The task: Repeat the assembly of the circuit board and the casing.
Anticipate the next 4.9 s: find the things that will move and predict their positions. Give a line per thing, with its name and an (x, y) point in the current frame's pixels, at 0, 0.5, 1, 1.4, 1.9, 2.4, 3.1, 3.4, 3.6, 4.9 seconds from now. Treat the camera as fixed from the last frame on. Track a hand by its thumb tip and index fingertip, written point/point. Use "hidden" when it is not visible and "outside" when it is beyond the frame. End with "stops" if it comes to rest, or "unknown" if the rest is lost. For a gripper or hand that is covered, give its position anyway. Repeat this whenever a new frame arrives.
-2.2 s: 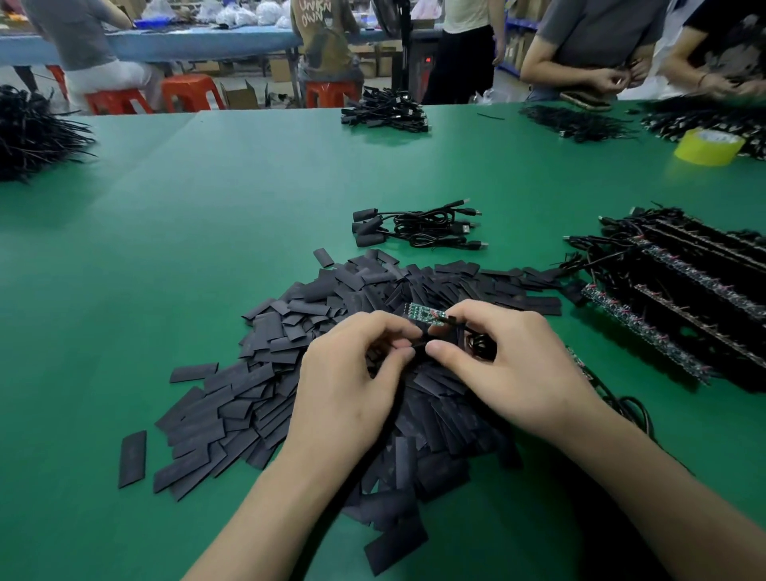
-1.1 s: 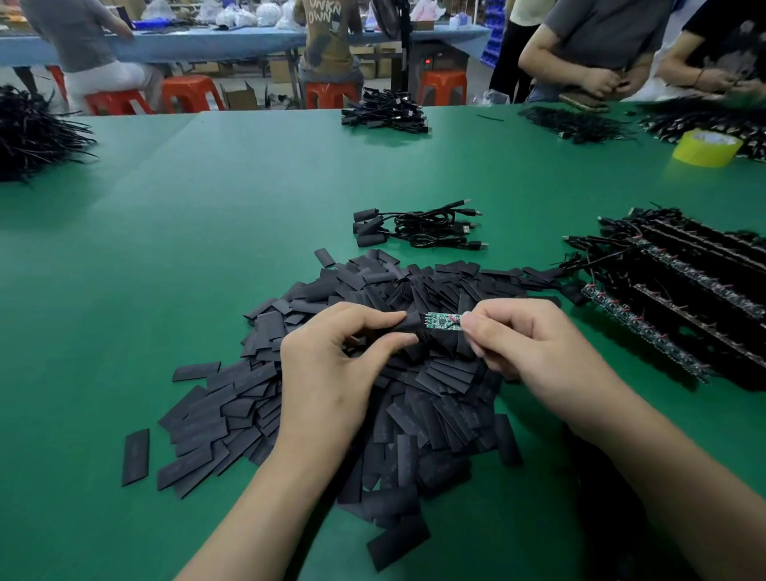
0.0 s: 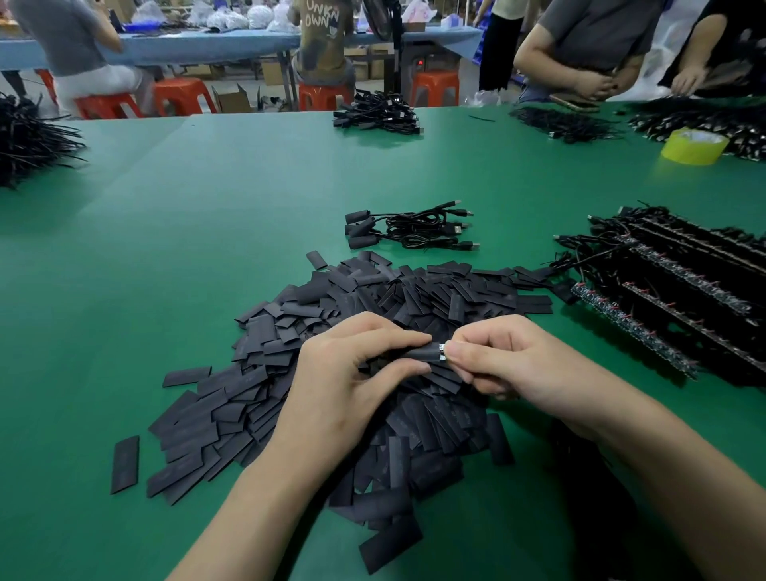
circuit board with black USB cable: (444, 351) (444, 353) (444, 351) (443, 355) (442, 348) (441, 351) (440, 335) (433, 336) (428, 336) (413, 219)
black sleeve casing: (421, 352) (423, 352) (423, 351) (425, 354) (420, 349) (422, 351) (416, 321) (413, 320) (404, 315) (368, 202)
left hand: (422, 360)/(424, 338) (423, 357)/(426, 340) (429, 357)/(432, 337) (432, 357)/(435, 338) (428, 353)/(427, 332) (426, 355)/(427, 338) (430, 343)/(402, 300) (428, 343)/(398, 299) (413, 335)/(385, 297) (424, 358)/(445, 329)
right hand: (436, 344)/(469, 384) (440, 349)/(466, 386) (444, 347)/(469, 384) (443, 350)/(468, 387) (444, 344)/(447, 373) (439, 349)/(443, 378) (441, 330)/(439, 358) (435, 337)/(445, 362) (428, 346)/(433, 358) (523, 365)/(543, 340)

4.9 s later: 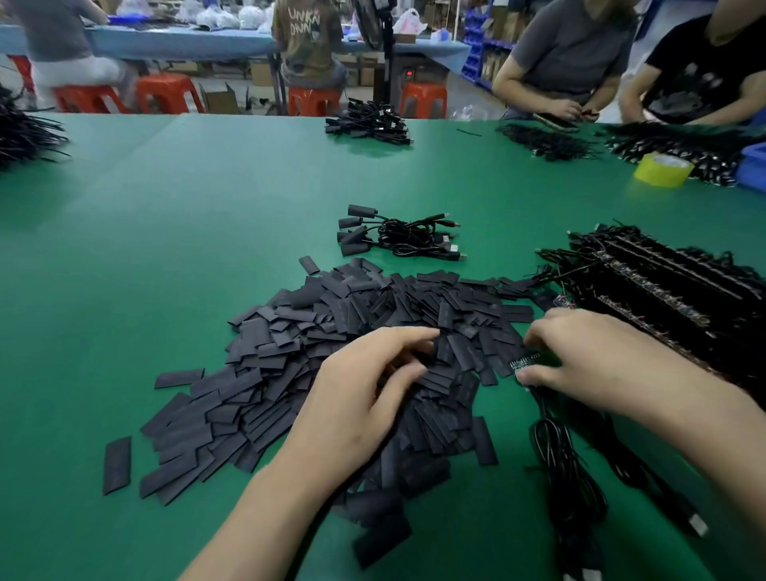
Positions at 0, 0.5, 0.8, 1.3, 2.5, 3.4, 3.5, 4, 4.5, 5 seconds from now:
circuit board with black USB cable: (525, 369) (439, 353) (417, 344) (416, 350) (421, 351) (457, 292) (451, 302) (427, 333) (431, 323) (431, 316)
black sleeve casing: hidden hidden hidden hidden hidden hidden hidden (400, 356) (406, 341) (403, 340)
circuit board with black USB cable: hidden (449, 338) (428, 338) (454, 334) (612, 264) hidden hidden hidden hidden hidden
circuit board with black USB cable: hidden (459, 328) (440, 332) (464, 330) (619, 266) hidden hidden hidden hidden hidden
left hand: (414, 364)/(435, 336) (437, 364)/(442, 369) (427, 360)/(421, 361) (422, 359)/(424, 361) (426, 344)/(410, 353) (397, 355)/(402, 344) (411, 371)/(409, 354) (410, 359)/(410, 342) (387, 337)/(392, 343) (403, 348)/(399, 330)
right hand: (506, 372)/(525, 348) (436, 346)/(440, 333) (424, 349)/(421, 349) (453, 349)/(445, 344) (577, 246)/(550, 256) (461, 297)/(458, 326) (457, 303)/(458, 334) (415, 347)/(433, 358) (420, 342)/(431, 351) (429, 326)/(420, 351)

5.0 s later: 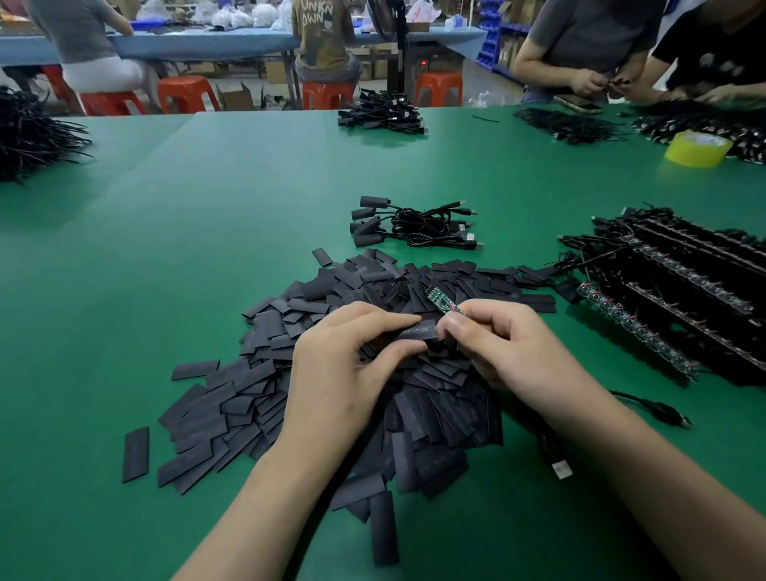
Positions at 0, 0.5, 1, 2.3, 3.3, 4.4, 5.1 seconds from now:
circuit board with black USB cable: (446, 304) (448, 298) (443, 321) (442, 347) (446, 346) (444, 346) (449, 331)
black sleeve casing: (418, 329) (418, 331) (408, 323) (412, 343) (419, 345) (419, 344) (418, 322)
left hand: (418, 338)/(413, 319) (422, 338)/(417, 318) (408, 330)/(408, 314) (417, 350)/(417, 329) (429, 349)/(428, 333) (422, 348)/(424, 331) (409, 328)/(393, 297)
right hand: (444, 314)/(435, 341) (457, 300)/(441, 335) (452, 316)/(475, 360) (443, 340)/(478, 372) (447, 347)/(450, 367) (442, 342)/(450, 362) (448, 325)/(445, 346)

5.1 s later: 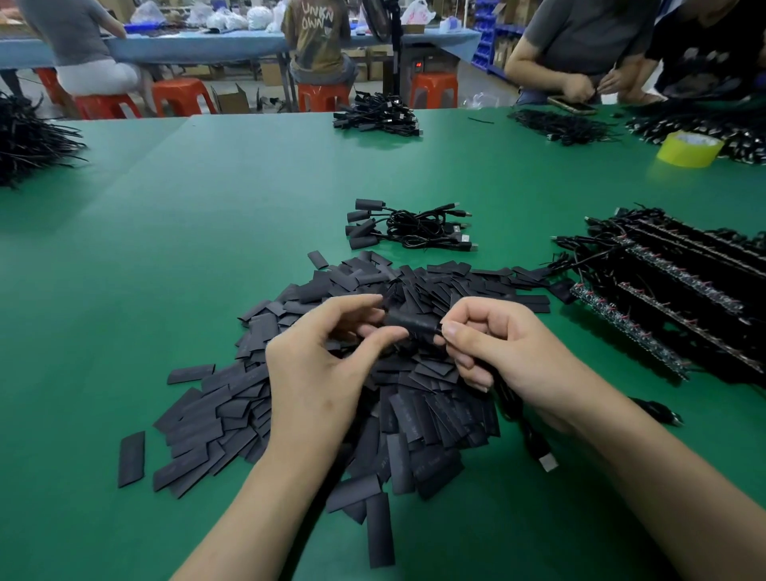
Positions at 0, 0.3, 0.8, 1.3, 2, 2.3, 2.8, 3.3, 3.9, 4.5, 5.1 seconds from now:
circuit board with black USB cable: (443, 333) (438, 331) (433, 333) (460, 280) (412, 219) stops
black sleeve casing: (412, 325) (411, 321) (409, 318) (427, 270) (359, 212) stops
circuit board with black USB cable: hidden hidden hidden hidden (501, 354) (507, 352) (462, 332) (421, 343) (428, 346) (421, 336) (457, 313)
circuit board with black USB cable: hidden hidden hidden hidden (507, 345) (513, 345) (473, 322) (435, 347) (446, 353) hidden hidden
left hand: (403, 331)/(387, 300) (405, 332)/(395, 307) (422, 337)/(399, 295) (407, 330)/(397, 303) (415, 337)/(413, 323) (418, 338)/(416, 328) (430, 340)/(439, 335) (425, 339)/(425, 356) (423, 344)/(433, 361) (419, 331)/(418, 337) (437, 374)/(444, 359)
right hand: (441, 328)/(438, 348) (437, 327)/(435, 346) (432, 330)/(434, 349) (458, 297)/(452, 293) (440, 251)/(440, 251) (503, 367)/(536, 346) (465, 347)/(482, 339) (422, 325)/(438, 356) (434, 331)/(436, 359) (430, 336)/(428, 349) (461, 316)/(469, 353)

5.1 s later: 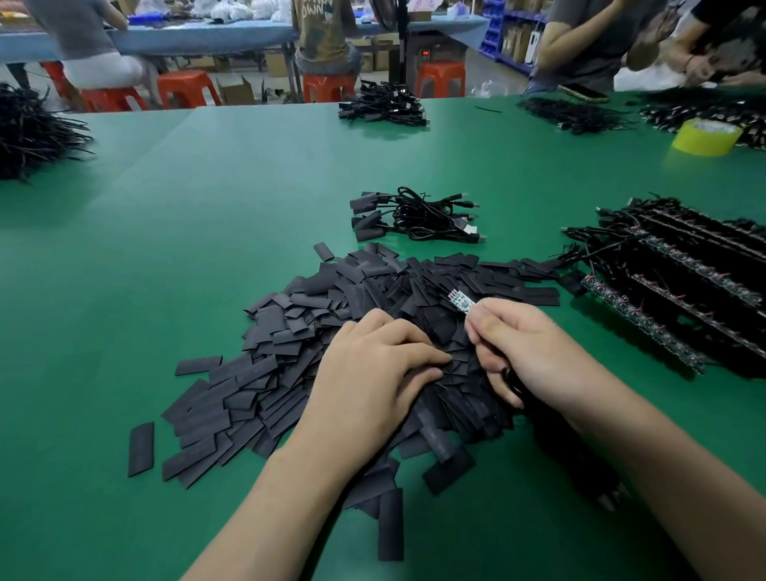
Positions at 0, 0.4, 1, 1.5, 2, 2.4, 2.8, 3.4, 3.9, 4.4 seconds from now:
circuit board with black USB cable: (466, 304) (461, 314) (453, 304) (444, 328) (444, 350) (453, 349) (451, 341) (449, 348) stops
black sleeve casing: hidden (457, 365) (422, 327) (413, 326) (418, 349) (430, 350) (422, 342) stops
left hand: (444, 367)/(452, 352) (443, 356)/(440, 355) (427, 336)/(422, 312) (416, 335)/(413, 314) (423, 357)/(423, 333) (438, 360)/(436, 336) (433, 345)/(431, 326) (439, 352)/(437, 336) stops
right hand: (469, 308)/(477, 346) (450, 331)/(458, 344) (463, 299)/(446, 339) (454, 322)/(463, 369) (450, 340)/(476, 383) (450, 339)/(474, 381) (456, 335)/(465, 356) (450, 347)/(453, 361) (453, 342)/(458, 361) (453, 347)/(459, 366)

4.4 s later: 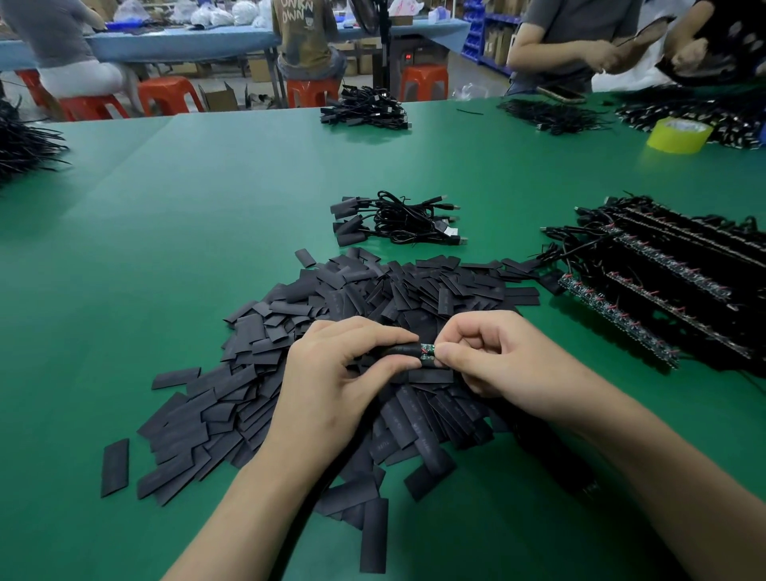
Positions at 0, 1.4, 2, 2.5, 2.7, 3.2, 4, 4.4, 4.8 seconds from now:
circuit board with black USB cable: (430, 353) (431, 335) (444, 194) (405, 203) stops
black sleeve casing: (403, 351) (410, 321) (418, 187) hidden hidden hidden hidden hidden hidden
circuit board with black USB cable: hidden hidden (499, 330) (499, 330) (497, 323) (475, 278) (417, 318) (418, 314) (424, 308)
left hand: (417, 355)/(416, 339) (414, 342)/(393, 301) (410, 334)/(399, 284) (400, 328)/(399, 343) (392, 322)/(394, 344) (432, 366)/(427, 354) (394, 336)/(405, 325) (405, 346)/(401, 330) (419, 353)/(407, 322)
right hand: (433, 351)/(439, 369) (433, 336)/(435, 355) (439, 190)/(441, 206) (428, 252)/(450, 258) (475, 326)/(522, 334) (469, 294)/(488, 289) (413, 338)/(418, 328) (416, 329)/(421, 324) (413, 329)/(426, 316)

